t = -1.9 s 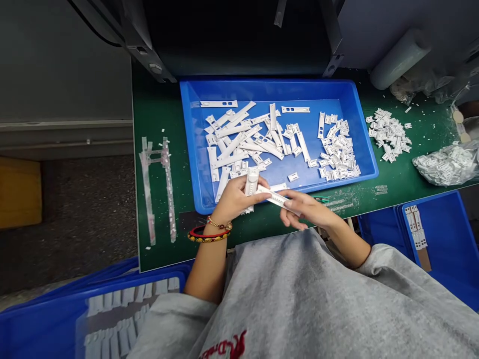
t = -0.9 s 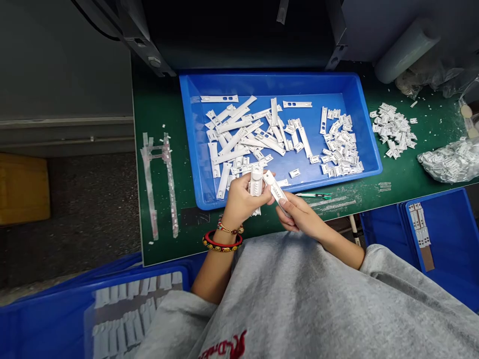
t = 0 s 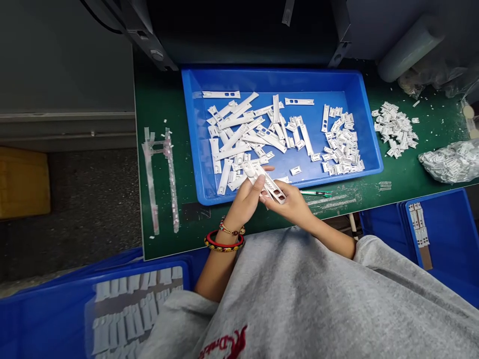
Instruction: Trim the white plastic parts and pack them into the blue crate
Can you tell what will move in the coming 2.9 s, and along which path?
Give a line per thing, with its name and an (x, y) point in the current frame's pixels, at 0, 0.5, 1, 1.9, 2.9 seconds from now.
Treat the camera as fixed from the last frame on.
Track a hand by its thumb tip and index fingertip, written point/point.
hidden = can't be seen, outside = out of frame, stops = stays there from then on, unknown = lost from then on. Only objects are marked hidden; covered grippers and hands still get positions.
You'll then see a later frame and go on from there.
bunch of white plastic strips: (253, 177) (263, 186) (256, 192) (245, 198) (244, 186)
long white slotted strip: (271, 185) (274, 180) (286, 178) (309, 133) (283, 111)
long white slotted strip: hidden hidden (278, 181) hidden (276, 114)
left hand: (264, 173)/(272, 172) (258, 181)/(265, 171) (250, 178)/(267, 164) (250, 162)/(247, 170) (249, 153)/(250, 157)
right hand: (261, 198)/(266, 196) (263, 203)/(263, 194) (279, 198)/(275, 193) (306, 145)/(309, 145) (278, 119)/(280, 119)

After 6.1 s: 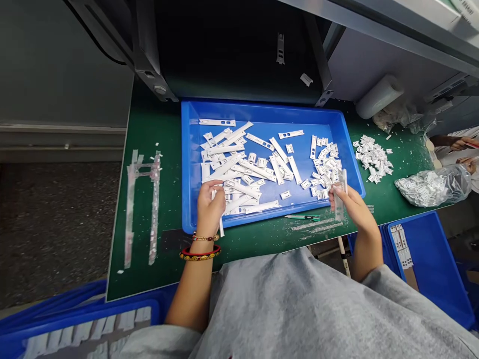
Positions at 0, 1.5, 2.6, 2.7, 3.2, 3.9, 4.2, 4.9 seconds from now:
bunch of white plastic strips: (218, 211) (212, 197) (208, 196) (214, 194) (242, 202) (247, 205) (253, 208) (259, 213)
long white slotted strip: (342, 191) hidden hidden hidden (348, 219) stops
long white slotted strip: (338, 201) hidden hidden hidden (341, 217) stops
left hand: (224, 192)/(221, 184) (227, 189)/(218, 199) (225, 182)/(225, 196) (232, 182)/(235, 191) (269, 197)/(265, 195) (269, 201)/(264, 197) (260, 198)/(260, 198) (263, 210)/(261, 210)
right hand: (333, 188)/(328, 195) (280, 150)/(284, 146) (286, 146)/(286, 140) (274, 161)/(273, 157) (272, 197)/(267, 186) (266, 195)/(264, 192) (265, 204)/(254, 193) (270, 209)/(253, 189)

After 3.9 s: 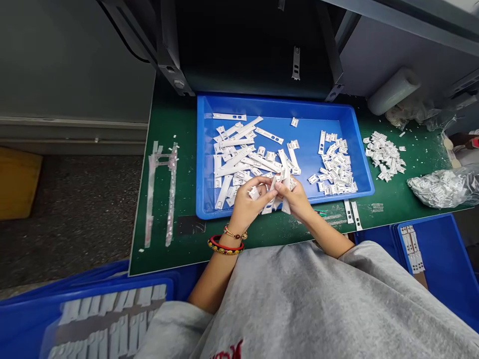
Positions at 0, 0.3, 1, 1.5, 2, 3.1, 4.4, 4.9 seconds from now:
bunch of white plastic strips: (256, 193) (261, 196) (267, 200) (242, 190) (236, 189) (236, 189) (235, 190) (231, 191)
left hand: (277, 190)/(273, 187) (268, 186)/(269, 187) (271, 198)/(269, 199) (258, 181)/(247, 182) (248, 176)/(240, 180) (249, 177)/(240, 180) (250, 177)/(240, 180) (242, 176)/(236, 181)
right hand: (274, 183)/(272, 182) (274, 191)/(263, 181) (279, 196)/(262, 177) (287, 131)/(283, 122) (307, 144)/(305, 140) (302, 169)/(301, 163) (267, 158)/(264, 153) (308, 155)/(314, 146)

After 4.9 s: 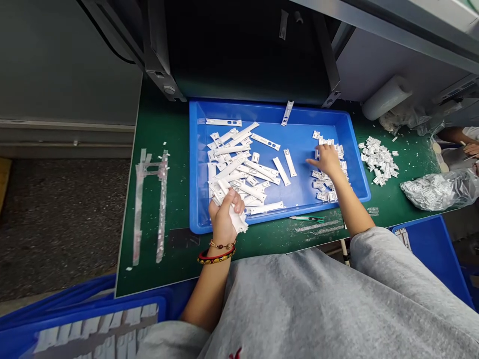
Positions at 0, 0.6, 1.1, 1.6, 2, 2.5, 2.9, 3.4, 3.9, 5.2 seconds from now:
bunch of white plastic strips: (229, 204) (231, 206) (234, 206) (248, 196) (266, 232) (273, 241) (269, 249) (259, 250) (264, 244) (251, 242)
short white plastic strip: (290, 163) (292, 156) (285, 162) (281, 192) hidden hidden hidden hidden hidden hidden
short white plastic strip: (281, 171) (281, 171) (277, 170) (277, 189) hidden hidden hidden hidden hidden hidden
left hand: (240, 189)/(233, 193) (242, 189)/(235, 192) (252, 194)/(239, 199) (263, 191)/(255, 191) (282, 230)/(269, 225) (277, 241)/(275, 233) (270, 241)/(269, 239) (262, 247)/(261, 243) (264, 243)/(264, 239) (257, 238)/(256, 238)
right hand: (305, 161)/(311, 152) (293, 161)/(290, 160) (275, 172)/(281, 172) (271, 197)/(267, 198) (283, 229)/(254, 210) (284, 261)/(264, 221) (255, 201)/(253, 194) (254, 182)/(247, 177) (251, 206)/(243, 212) (267, 209)/(263, 205)

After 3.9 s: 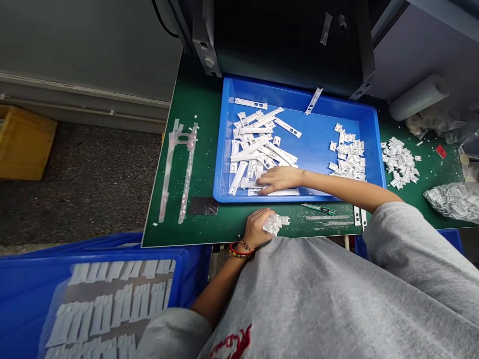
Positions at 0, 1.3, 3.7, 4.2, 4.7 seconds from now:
bunch of white plastic strips: (274, 224) (263, 220) (276, 229) (280, 240) (284, 233)
right hand: (267, 186)/(258, 192) (283, 191)/(278, 187) (270, 246)/(262, 237) (275, 255)/(267, 239) (280, 251)/(272, 231)

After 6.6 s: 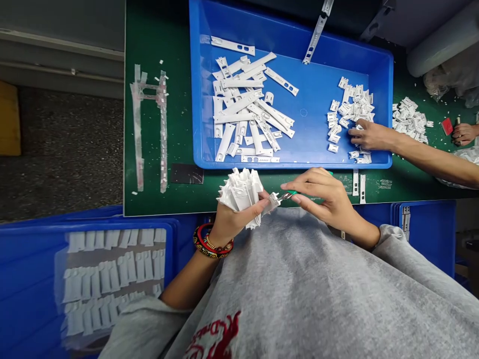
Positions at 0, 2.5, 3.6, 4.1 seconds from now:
bunch of white plastic strips: (242, 194) hidden (234, 202) (211, 192)
short white plastic strip: (272, 202) hidden (268, 213) (268, 190)
right hand: (292, 199)/(277, 194) (274, 204)/(280, 199) (269, 221)/(279, 213) (283, 189)/(283, 184)

